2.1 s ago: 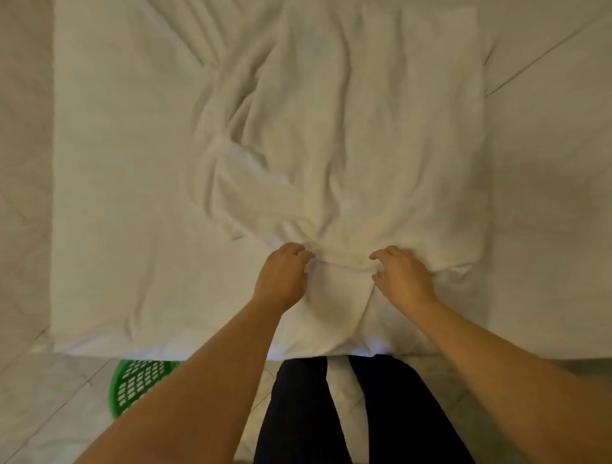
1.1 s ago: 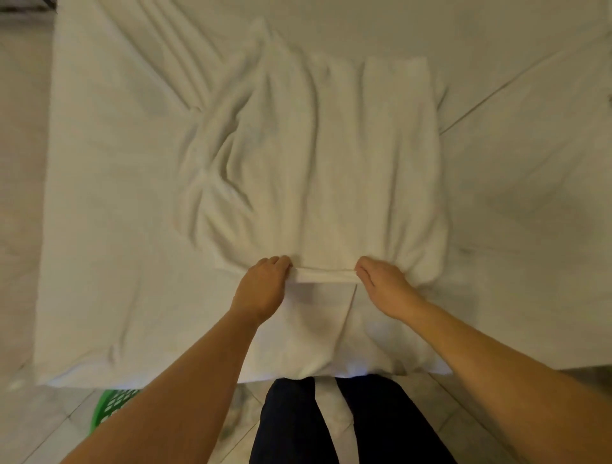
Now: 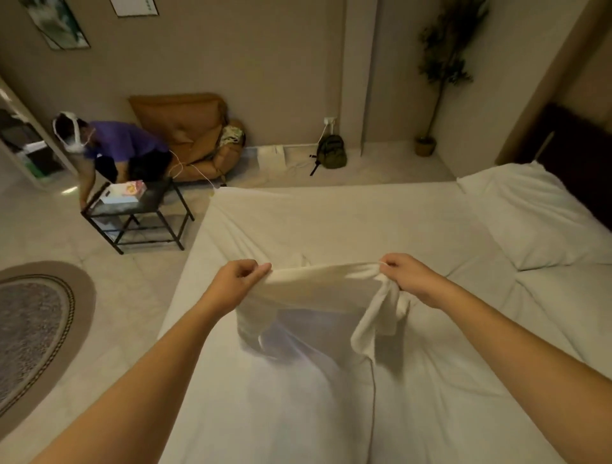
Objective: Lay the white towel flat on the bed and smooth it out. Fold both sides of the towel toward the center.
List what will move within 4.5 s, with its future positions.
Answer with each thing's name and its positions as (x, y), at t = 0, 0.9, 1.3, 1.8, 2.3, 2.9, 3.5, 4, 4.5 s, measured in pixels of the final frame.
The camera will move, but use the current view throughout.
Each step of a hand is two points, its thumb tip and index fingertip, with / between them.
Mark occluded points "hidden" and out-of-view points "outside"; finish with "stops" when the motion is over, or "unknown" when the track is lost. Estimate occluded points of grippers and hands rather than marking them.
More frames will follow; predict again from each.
white towel: (323, 292) (316, 327) (308, 221) (278, 142) (312, 292) (307, 333) (306, 335) (314, 333) (314, 333)
left hand: (271, 265)/(251, 286) (258, 322)/(249, 334) (231, 123)/(230, 134) (199, 76)/(197, 86) (243, 325)/(235, 332) (252, 422)/(250, 420) (270, 394)/(269, 384) (332, 340)/(328, 331) (372, 291)/(370, 283)
right hand: (381, 267)/(377, 277) (387, 306)/(383, 310) (386, 123)/(377, 123) (391, 75)/(381, 79) (368, 312)/(379, 320) (375, 406)/(376, 409) (371, 398)/(370, 391) (407, 371)/(405, 366) (417, 343)/(418, 336)

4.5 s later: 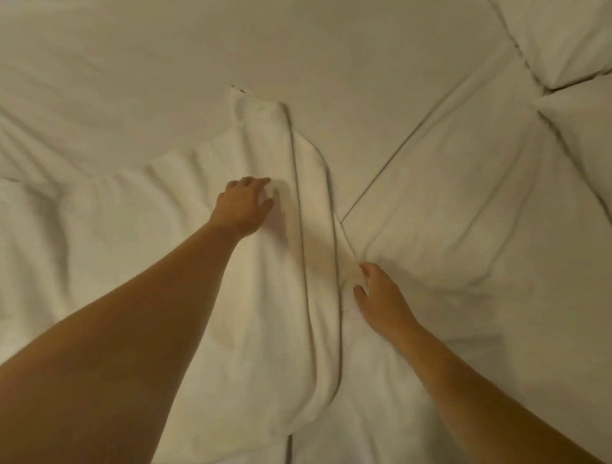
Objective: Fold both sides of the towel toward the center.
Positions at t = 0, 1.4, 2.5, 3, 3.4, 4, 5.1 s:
white towel: (196, 297) (259, 277) (160, 324) (76, 344) (66, 329) (59, 329) (97, 319)
left hand: (271, 201)/(267, 180) (276, 126)/(284, 127) (49, 164)/(83, 158) outside outside outside outside
right hand: (357, 288)/(361, 268) (408, 272)/(409, 276) (286, 374)/(276, 380) (77, 443)/(36, 444) outside outside outside

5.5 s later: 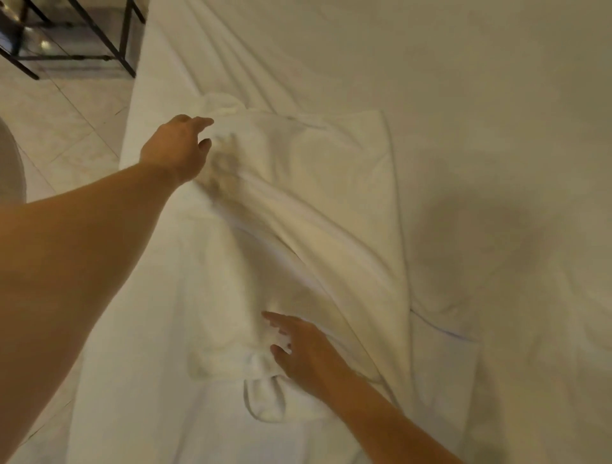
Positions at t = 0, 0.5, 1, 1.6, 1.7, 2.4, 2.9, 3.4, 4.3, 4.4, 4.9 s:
white towel: (296, 251) (296, 251) (311, 272) (323, 271) (326, 267) (452, 251) (464, 261) (454, 251) (454, 251) (454, 251) (438, 241)
left hand: (208, 140)/(210, 121) (334, 140)/(331, 120) (403, 164)/(396, 152) (390, 154)/(383, 147) (394, 151)/(386, 142) (571, 130)/(563, 108) (590, 167)/(576, 151) (583, 173)/(575, 143) (369, 171)/(359, 151) (355, 172)/(344, 158) (329, 166)/(321, 156)
right hand: (271, 343)/(264, 306) (389, 321)/(386, 292) (405, 316)/(407, 309) (416, 316)/(425, 325) (425, 316)/(438, 326) outside outside outside (424, 322)/(424, 304) (404, 318)/(404, 300) (380, 327)/(383, 309)

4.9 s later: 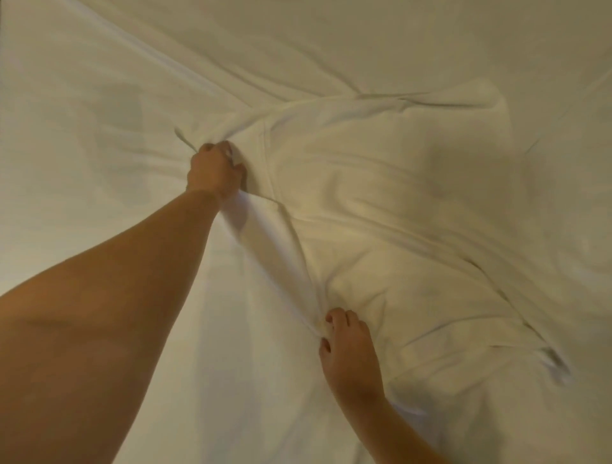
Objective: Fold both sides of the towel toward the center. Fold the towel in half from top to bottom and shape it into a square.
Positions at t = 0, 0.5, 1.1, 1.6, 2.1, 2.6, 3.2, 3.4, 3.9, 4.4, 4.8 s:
white towel: (387, 230) (385, 229) (383, 223) (361, 234) (356, 235) (360, 242) (360, 242) (360, 242) (361, 238) (351, 238) (351, 237)
left hand: (241, 170)/(232, 159) (278, 159)/(263, 109) (233, 132)/(230, 82) (196, 153)/(179, 110) (194, 134)/(178, 117) (202, 172)/(180, 124) (194, 230)/(169, 195) (208, 292)/(181, 271) (306, 399)/(302, 414) (352, 366)/(340, 370) (344, 351)/(325, 353)
right hand: (325, 347)/(326, 326) (344, 356)/(337, 336) (306, 356)/(294, 341) (273, 377)/(258, 356) (241, 400)/(232, 379) (240, 417)/(228, 393) (292, 430)/(282, 388) (347, 421)/(335, 384) (529, 375)/(520, 347) (538, 344)/(551, 327) (541, 346)/(542, 345)

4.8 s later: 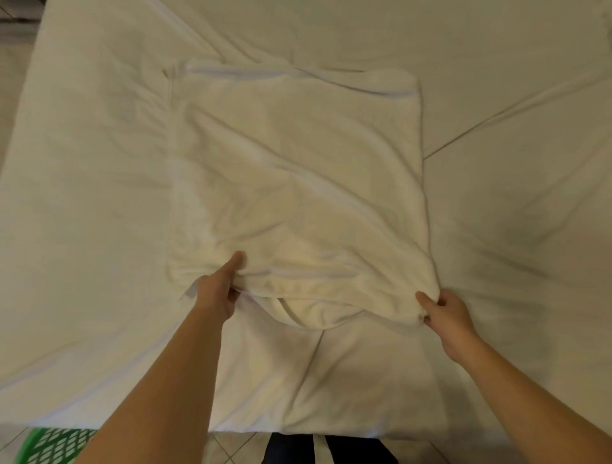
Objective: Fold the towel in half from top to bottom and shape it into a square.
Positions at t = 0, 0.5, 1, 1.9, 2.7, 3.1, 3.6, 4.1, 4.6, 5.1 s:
white towel: (298, 191) (299, 196) (299, 212) (302, 288) (281, 203) (283, 190) (278, 184) (280, 188) (284, 183) (311, 199)
left hand: (245, 255)/(238, 261) (222, 266)/(222, 267) (210, 278)/(196, 284) (193, 374)/(176, 370) (176, 174)/(171, 174) (188, 155)/(188, 151) (197, 131)/(186, 130) (210, 148)/(195, 140) (288, 137)/(277, 119) (370, 153)/(389, 124)
right hand: (418, 294)/(420, 295) (423, 316)/(426, 314) (429, 340)/(432, 337) (480, 393)/(478, 379) (433, 178)/(423, 180) (410, 131)/(406, 144) (370, 135)/(376, 125) (366, 171)/(371, 147) (405, 195)/(413, 177) (407, 221)/(413, 216)

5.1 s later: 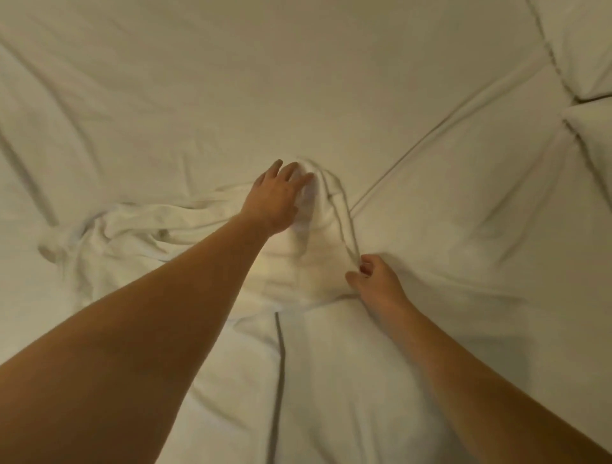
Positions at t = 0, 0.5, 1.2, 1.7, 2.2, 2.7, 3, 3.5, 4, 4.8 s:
white towel: (239, 268) (267, 264) (248, 267) (152, 277) (84, 271) (69, 285) (80, 285) (66, 290) (72, 288) (80, 282)
left hand: (294, 207)/(308, 171) (318, 211)/(340, 186) (270, 185)/(289, 189) (144, 192)/(174, 190) (31, 203)/(65, 203) (9, 239)/(32, 238) (17, 245)/(42, 243) (6, 260)/(18, 245) (37, 296)/(29, 280) (50, 284)/(35, 275)
right hand: (345, 277)/(355, 265) (346, 269)/(353, 260) (334, 272)/(333, 262) (192, 302)/(192, 289) (49, 318)/(57, 315) (1, 345)/(6, 342) (22, 346)/(30, 335) (44, 340)/(42, 318) (133, 288)/(161, 251) (138, 274)/(162, 235)

